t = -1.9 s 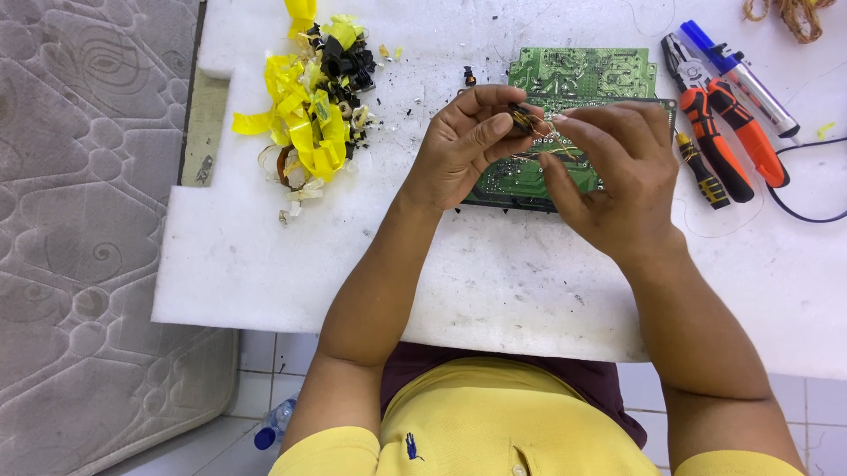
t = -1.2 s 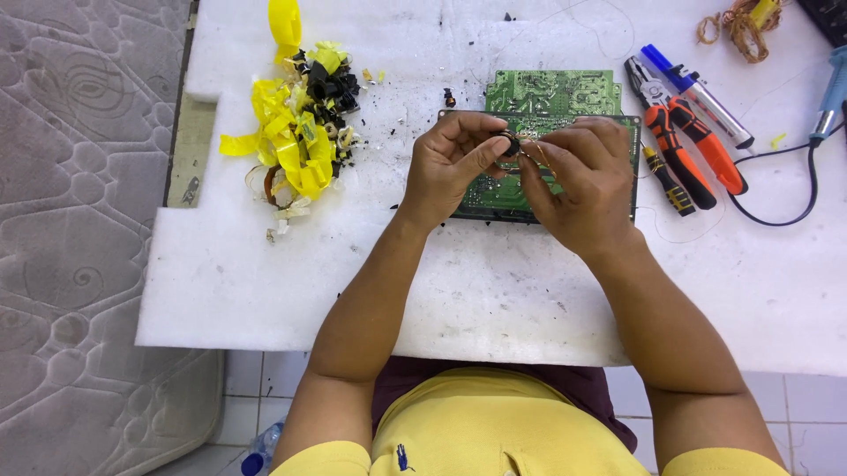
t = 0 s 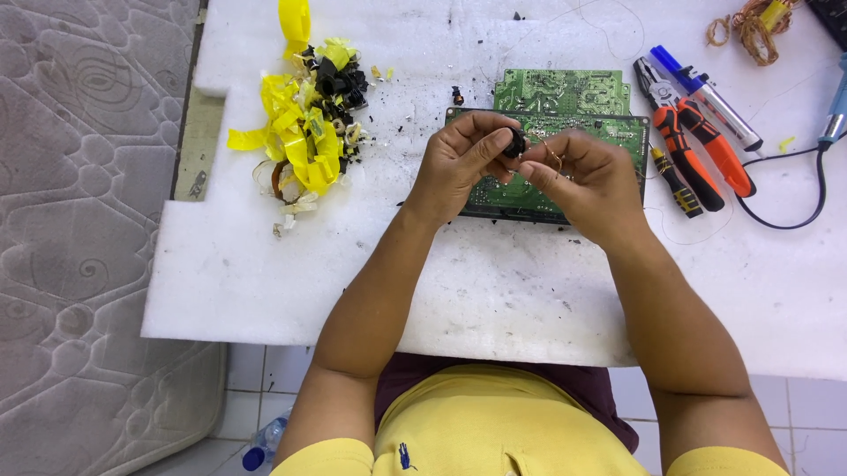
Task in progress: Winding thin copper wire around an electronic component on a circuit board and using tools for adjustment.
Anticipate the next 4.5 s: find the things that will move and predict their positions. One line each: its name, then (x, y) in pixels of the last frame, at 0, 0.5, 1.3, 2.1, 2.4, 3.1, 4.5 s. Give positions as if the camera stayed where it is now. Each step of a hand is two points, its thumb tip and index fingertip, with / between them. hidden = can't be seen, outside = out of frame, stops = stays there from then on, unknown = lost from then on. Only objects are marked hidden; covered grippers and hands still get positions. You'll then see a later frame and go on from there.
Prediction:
small black coil component: (513, 143) (502, 131) (483, 121) (493, 130) (495, 131) (512, 144) (521, 156)
thin copper wire strand: (552, 157) (519, 164) (503, 164) (527, 149) (531, 163) hidden hidden
left hand: (502, 136)/(514, 122) (499, 134)/(506, 121) (477, 119)/(487, 104) (482, 124)/(502, 115) (494, 131)/(500, 118) (523, 151)/(518, 127) (517, 151)/(532, 147)
right hand: (524, 166)/(528, 156) (531, 163)/(532, 165) (518, 167)/(521, 171) (551, 146)/(549, 144) (560, 148)/(561, 151) (532, 158)/(533, 157) (545, 149)/(536, 157)

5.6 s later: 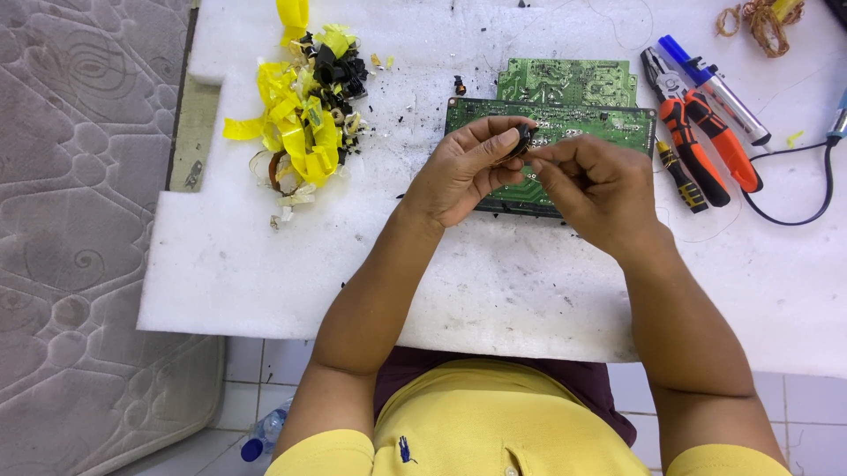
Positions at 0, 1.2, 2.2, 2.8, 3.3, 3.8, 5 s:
small black coil component: (520, 139) (493, 113) (527, 150) (509, 119) (495, 106) (500, 109) (503, 108)
black and yellow screwdriver: (676, 169) (681, 175) (791, 138) (596, 157) (562, 196) (562, 214) (555, 211)
thin copper wire strand: hidden (561, 162) (582, 160) (546, 166) (509, 165) stops
left hand: (509, 137)/(527, 123) (487, 128)/(509, 95) (521, 151)/(538, 135) (498, 135)/(516, 95) (484, 118)/(495, 77) (488, 119)/(502, 84) (500, 122)/(504, 94)
right hand: (535, 163)/(538, 157) (671, 177)/(685, 175) (784, 158)/(796, 140) (603, 143)/(578, 125) (553, 172)/(531, 111) (541, 171)/(520, 107) (541, 159)/(524, 103)

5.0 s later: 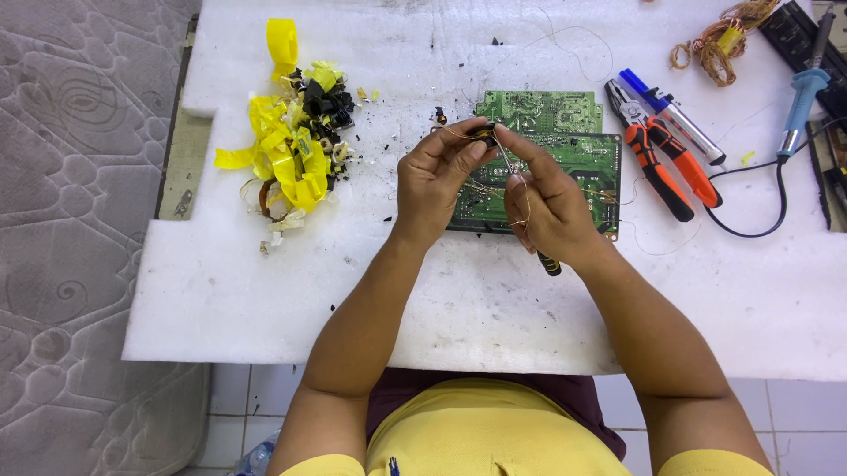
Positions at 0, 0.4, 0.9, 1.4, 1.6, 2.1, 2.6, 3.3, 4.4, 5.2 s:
small black coil component: (482, 135) (486, 140) (483, 133) (486, 134) (487, 136) (502, 155) (506, 152) (514, 161) (505, 160) (505, 157)
black and yellow screwdriver: (532, 227) (553, 217) (549, 202) (543, 215) (554, 226) (569, 222) (569, 222) (572, 192) (543, 207) (548, 206)
thin copper wire strand: (487, 189) (492, 190) (495, 189) (493, 189) (497, 189) (512, 189) (511, 190) (517, 192) (490, 188) (518, 178)
left hand: (479, 147)/(482, 122) (483, 151)/(483, 126) (485, 150)/(478, 117) (489, 152)/(485, 121) (492, 155)/(488, 127) (501, 171)/(502, 144) (497, 165)/(504, 138) (511, 174)/(513, 143) (483, 150)/(481, 134) (510, 177)/(512, 152)
right hand: (519, 181)/(501, 130) (532, 182)/(507, 144) (547, 189)/(525, 161) (529, 185)/(515, 135) (536, 177)/(520, 130) (558, 164)/(536, 124) (555, 164)/(533, 132) (539, 163)/(536, 166) (536, 149)/(531, 151) (538, 155)/(533, 156)

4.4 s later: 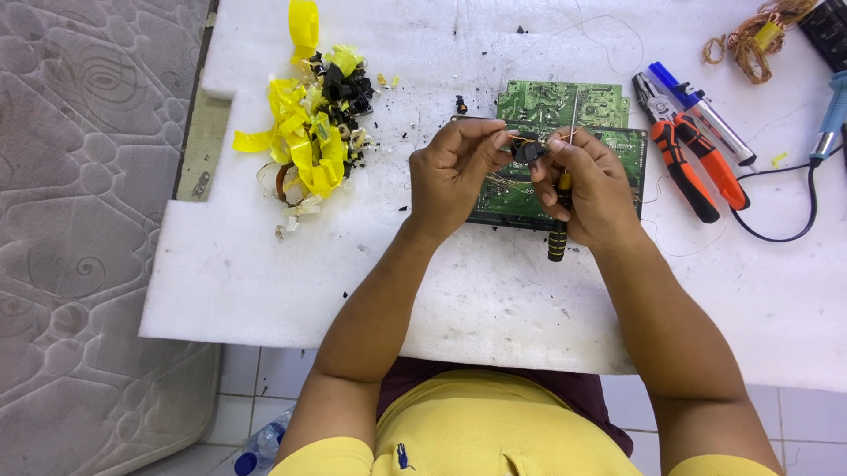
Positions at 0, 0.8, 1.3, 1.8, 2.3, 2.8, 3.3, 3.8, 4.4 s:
small black coil component: (527, 151) (526, 148) (520, 170) (499, 140) (514, 156) (503, 153) (521, 175) (517, 161) (507, 133)
black and yellow screwdriver: (562, 201) (568, 200) (575, 207) (574, 209) (577, 195) (574, 205) (572, 219) (578, 213) (602, 193)
thin copper wire strand: (510, 180) (539, 170) (559, 163) (576, 152) (552, 160) (529, 168) (530, 183) (554, 171) (553, 140)
left hand: (504, 140)/(504, 124) (531, 169)/(533, 143) (526, 186)/(536, 149) (501, 150)/(513, 130) (525, 173)/(525, 140) (506, 166)/(518, 143) (524, 188)/(533, 161) (511, 169)/(529, 150) (490, 134)/(488, 120)
right hand: (559, 141)/(553, 143) (560, 147)/(555, 148) (536, 170)/(540, 170) (565, 164)/(563, 139) (538, 166)/(542, 145) (536, 174)/(532, 175) (539, 187)/(539, 203) (570, 178)/(575, 198) (622, 131)/(616, 149)

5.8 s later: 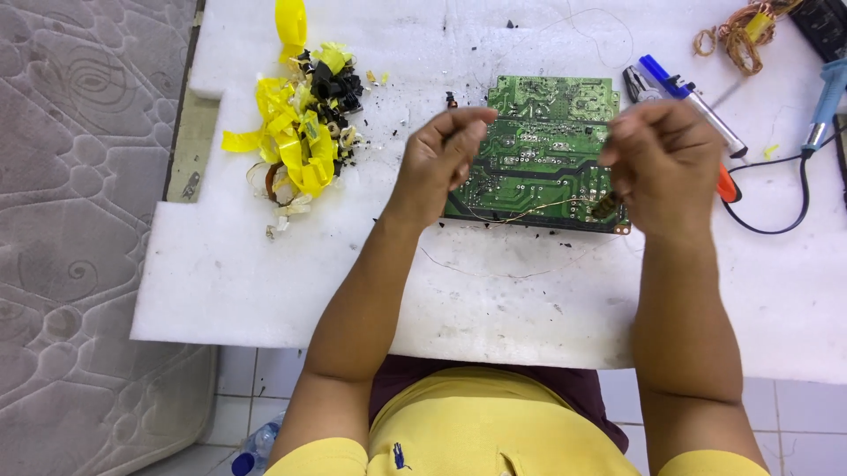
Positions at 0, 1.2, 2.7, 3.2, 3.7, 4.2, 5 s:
small black coil component: hidden hidden (473, 135) (491, 146) (497, 144) (497, 142) (498, 130)
black and yellow screwdriver: (625, 189) hidden (680, 151) (556, 210) (563, 222) (572, 222) (554, 230)
thin copper wire strand: (549, 122) (530, 128) (522, 170) stops
left hand: (479, 133)/(491, 117) (446, 112)/(452, 109) (463, 141)/(480, 96) (479, 147)/(503, 108) (486, 153)/(506, 120) (484, 146)/(506, 106) (502, 148)/(494, 99)
right hand: (618, 116)/(615, 129) (602, 146)/(600, 143) (673, 101)/(651, 100) (530, 174)/(510, 131) (536, 171)/(511, 129) (546, 170)/(525, 122) (527, 169)/(515, 122)

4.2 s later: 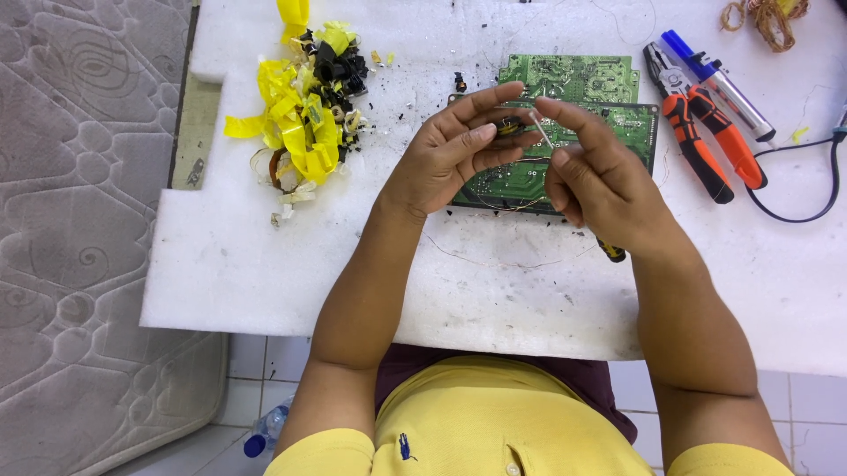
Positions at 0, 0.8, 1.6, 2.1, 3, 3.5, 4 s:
small black coil component: (507, 127) (509, 114) (504, 105) (517, 119) (505, 119) (483, 99) (485, 106)
black and yellow screwdriver: (586, 212) (567, 220) (584, 204) (691, 173) (679, 175) stops
thin copper wire strand: (532, 160) (532, 160) (532, 160) (532, 160) (532, 160) (532, 160) (514, 165)
left hand: (494, 131)/(517, 88) (513, 133)/(504, 81) (495, 121)/(510, 88) (518, 139)/(524, 108) (500, 116)/(500, 105) (477, 103)/(462, 81) (492, 112)/(478, 110)
right hand: (559, 157)/(538, 105) (539, 156)/(527, 105) (559, 138)/(551, 91) (678, 104)/(675, 98) (554, 135)/(558, 139) (566, 131)/(574, 123) (542, 161)/(548, 158)

